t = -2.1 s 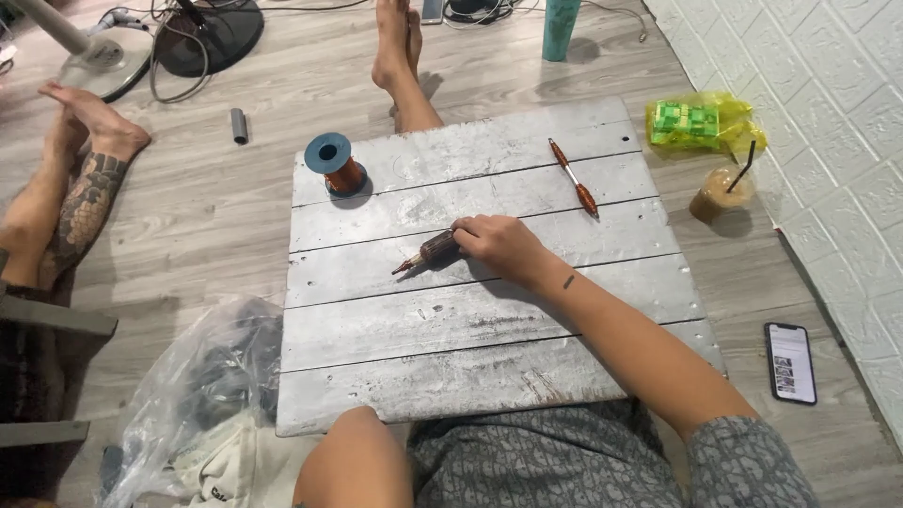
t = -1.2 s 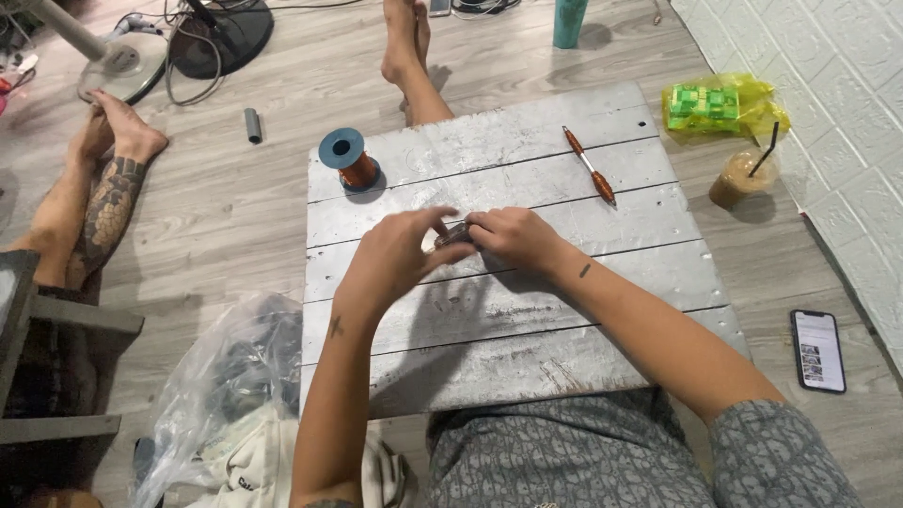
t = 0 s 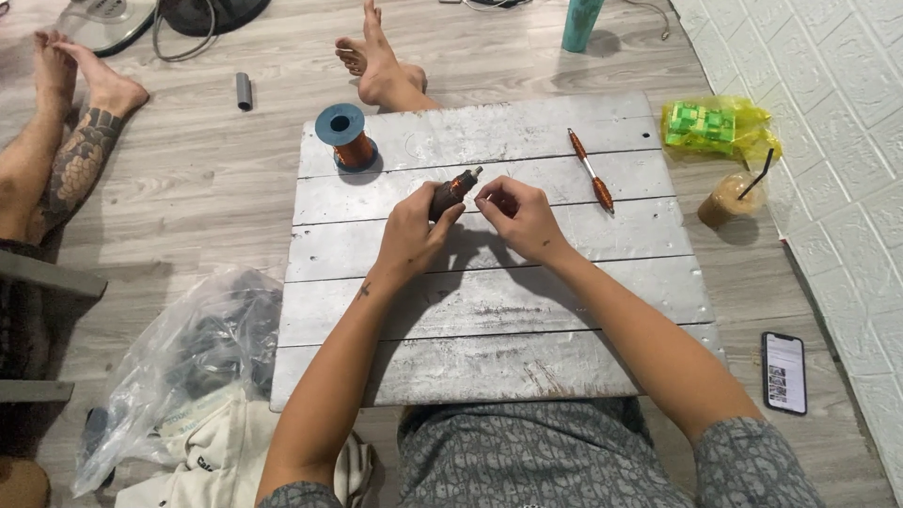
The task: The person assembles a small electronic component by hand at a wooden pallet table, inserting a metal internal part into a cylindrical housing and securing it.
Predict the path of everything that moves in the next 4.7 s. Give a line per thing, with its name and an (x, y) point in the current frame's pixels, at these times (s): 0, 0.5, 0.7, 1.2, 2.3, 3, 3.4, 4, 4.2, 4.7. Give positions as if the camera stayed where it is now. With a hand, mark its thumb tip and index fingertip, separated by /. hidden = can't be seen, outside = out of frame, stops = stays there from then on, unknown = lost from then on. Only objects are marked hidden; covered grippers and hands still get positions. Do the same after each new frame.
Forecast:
dark cylindrical motor rotor with copper windings: (449, 195) (470, 241) (469, 230) (446, 202) (450, 208) (466, 236) (453, 213) (438, 197) stops
left hand: (463, 201)/(447, 196) (477, 256)/(465, 245) (477, 247)/(462, 229) (458, 208)/(453, 203) (466, 218)/(453, 212) (475, 252)/(466, 235) (468, 224)/(459, 200) (462, 199)/(449, 187) (462, 198)/(449, 189) (458, 197)/(445, 196)
right hand: (481, 204)/(477, 201) (484, 203)/(484, 202) (483, 210)/(486, 209) (474, 219)/(476, 216) (482, 218)/(482, 215) (487, 227)/(489, 222) (483, 226)/(473, 210) (478, 225)/(462, 205) (478, 226)/(463, 208) (475, 231)/(469, 215)

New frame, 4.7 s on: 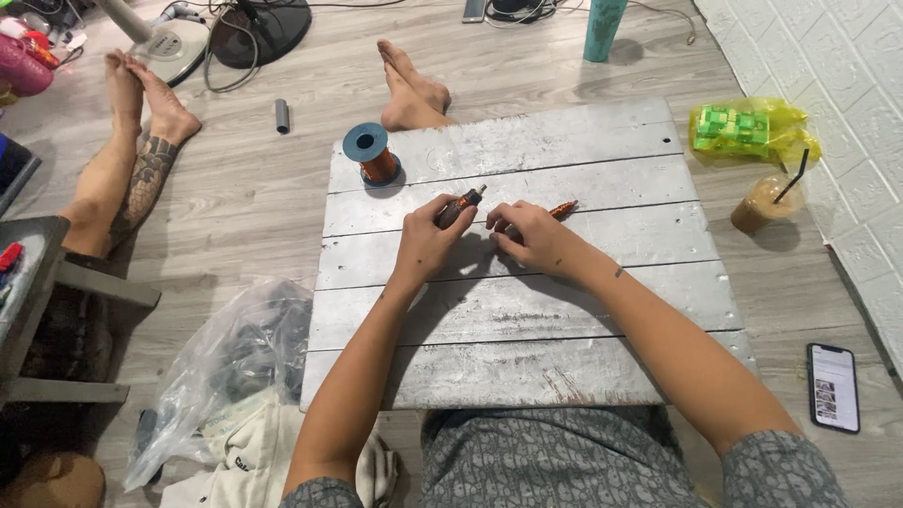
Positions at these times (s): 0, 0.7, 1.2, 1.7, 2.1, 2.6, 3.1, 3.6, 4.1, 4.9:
dark cylindrical motor rotor with copper windings: (456, 209) (425, 192) (348, 167) (288, 171) (288, 169) (355, 172) (481, 220) (488, 224) (503, 252) (486, 222)
thin metal rod with copper-wound ends: (556, 213) (520, 210) (577, 182) (608, 183) (599, 185) (596, 185) (592, 191) stops
left hand: (476, 208)/(465, 207) (437, 186)/(441, 200) (358, 161)/(372, 176) (293, 156)/(314, 168) (294, 157)/(311, 170) (370, 163)/(377, 178) (501, 222)/(483, 211) (503, 232)/(492, 220) (522, 262)/(517, 258) (497, 234)/(475, 224)
right hand: (494, 240)/(488, 224) (529, 213)/(523, 208) (593, 187)/(590, 185) (619, 188)/(622, 179) (614, 190)/(615, 182) (600, 193)/(604, 183) (514, 230)/(508, 212) (519, 232)/(512, 237) (526, 247)/(525, 244) (517, 244)/(505, 226)

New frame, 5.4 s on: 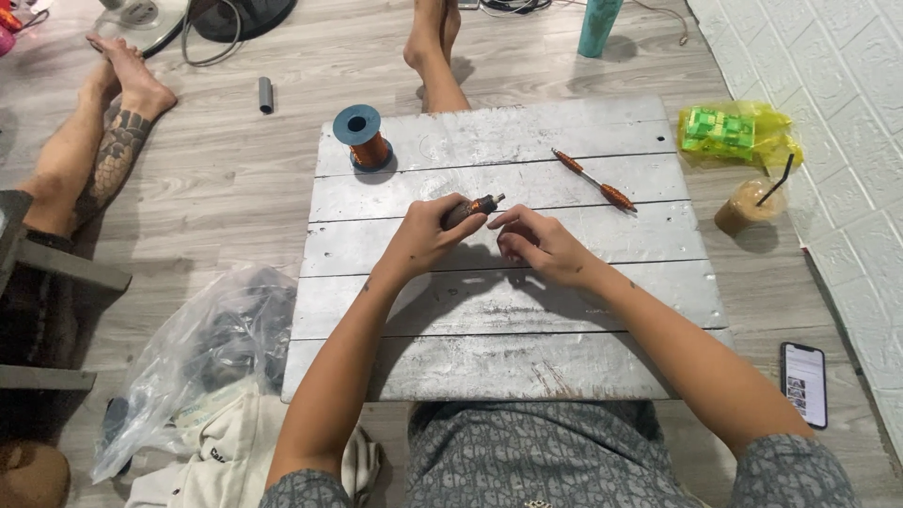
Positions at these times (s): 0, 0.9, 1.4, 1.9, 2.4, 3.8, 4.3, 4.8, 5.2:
dark cylindrical motor rotor with copper windings: (468, 210) (477, 235) (474, 221) (485, 257) (480, 237) (485, 244) (480, 223) stops
left hand: (485, 216)/(472, 217) (501, 253)/(484, 239) (489, 227)/(480, 228) (496, 270)/(494, 267) (496, 248)/(478, 239) (506, 257)/(493, 234) (503, 232)/(487, 213) (502, 236)/(491, 227) (499, 240)/(495, 224)
right hand: (506, 235)/(491, 227) (499, 242)/(502, 243) (500, 239)/(499, 236) (503, 236)/(506, 234) (496, 246)/(498, 242) (506, 253)/(509, 251) (507, 242)/(502, 232) (507, 239)/(511, 233) (512, 229)/(515, 233)

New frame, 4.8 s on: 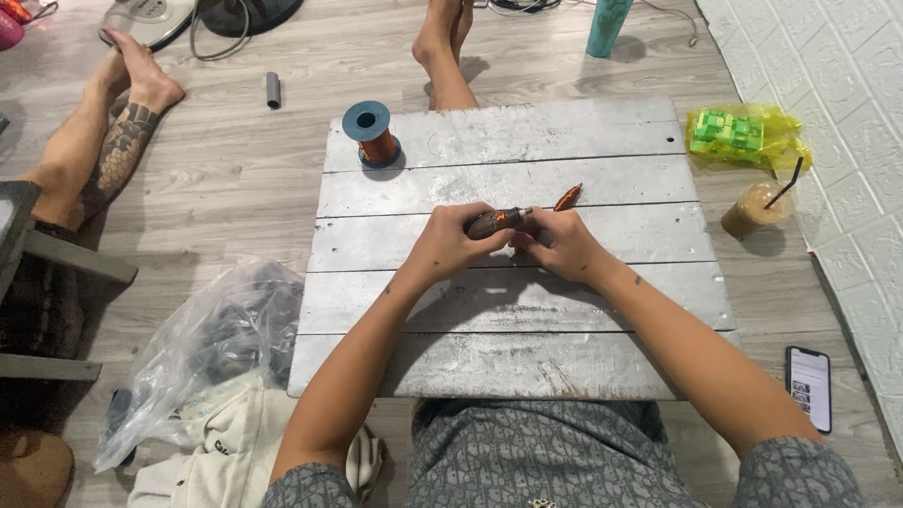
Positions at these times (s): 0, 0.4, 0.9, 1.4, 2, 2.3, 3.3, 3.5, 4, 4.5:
dark cylindrical motor rotor with copper windings: (492, 223) (488, 223) (457, 200) (417, 177) (370, 163) (365, 160) (454, 194) (476, 214) (489, 226) (500, 247)
thin metal rod with copper-wound ends: (560, 206) (560, 206) (560, 206) (584, 194) (635, 178) (654, 163) (593, 175) (623, 194) stops
left hand: (510, 233)/(499, 224) (507, 237)/(504, 221) (479, 207)/(477, 199) (435, 181)/(432, 179) (390, 163)/(390, 178) (379, 161)/(369, 185) (475, 204)/(469, 194) (498, 223)/(490, 211) (508, 240)/(501, 232) (516, 265)/(501, 250)
right hand: (514, 236)/(518, 231) (519, 226)/(522, 231) (524, 219)/(525, 222) (560, 197)/(556, 186) (612, 178)/(607, 168) (640, 158)/(628, 161) (596, 186)/(605, 172) (524, 218)/(518, 201) (520, 247)/(524, 260) (516, 245)/(525, 242)

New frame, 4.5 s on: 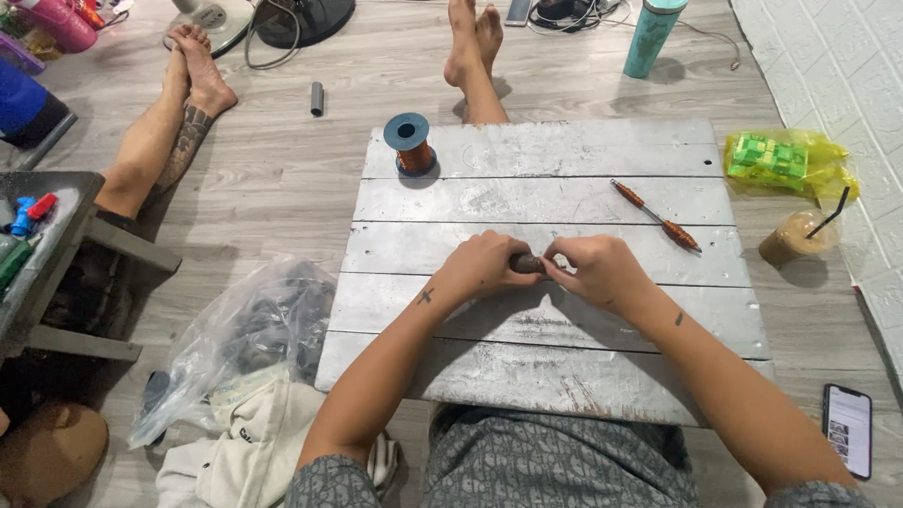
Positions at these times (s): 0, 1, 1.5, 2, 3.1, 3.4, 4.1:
dark cylindrical motor rotor with copper windings: (526, 262) (534, 251) (541, 261) (522, 229) (526, 260) (528, 248) (513, 236)
left hand: (542, 282)/(528, 266) (542, 268)/(531, 244) (546, 277)/(536, 255) (536, 242)/(520, 232) (540, 273)/(533, 270) (543, 266)/(536, 186) (529, 253)/(535, 197)
right hand: (543, 262)/(552, 260) (562, 230)/(563, 233) (561, 224)/(560, 228) (543, 246)/(548, 249) (569, 223)/(576, 191) (596, 171)/(606, 155) (582, 165)/(593, 141)

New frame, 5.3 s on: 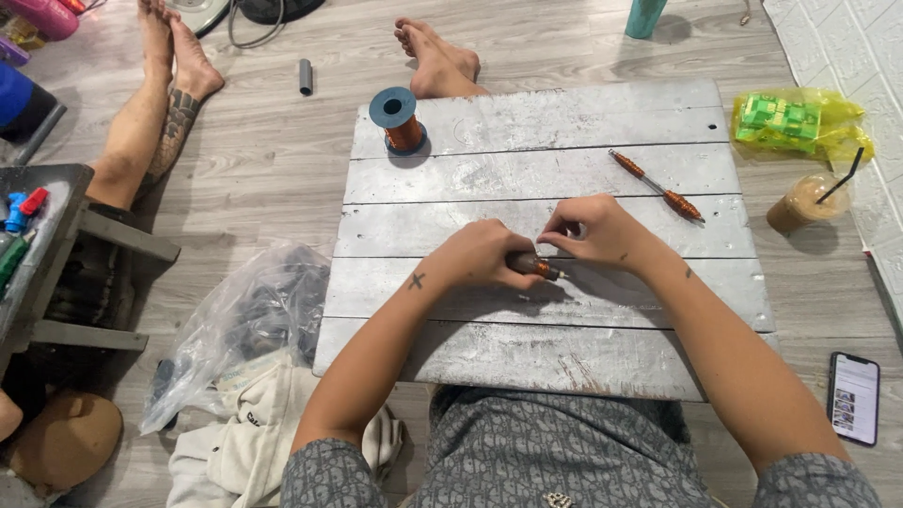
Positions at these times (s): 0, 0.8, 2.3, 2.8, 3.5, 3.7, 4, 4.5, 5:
dark cylindrical motor rotor with copper windings: (531, 264) (512, 217) (516, 234) (517, 234) (518, 235) (515, 232) (507, 210) (512, 237) (509, 218)
left hand: (540, 281)/(526, 265) (524, 214)/(508, 234) (530, 239)/(494, 247) (531, 239)/(499, 250) (528, 241)/(521, 241) (525, 238)/(516, 241) (517, 220)/(508, 221) (529, 248)/(524, 245) (533, 225)/(520, 217)
right hand: (541, 238)/(548, 234) (531, 241)/(531, 238) (606, 128)/(623, 64) (587, 171)/(621, 86) (576, 193)/(600, 81) (522, 217)/(518, 140) (520, 226)/(505, 189) (531, 228)/(533, 225) (533, 221)/(529, 216)

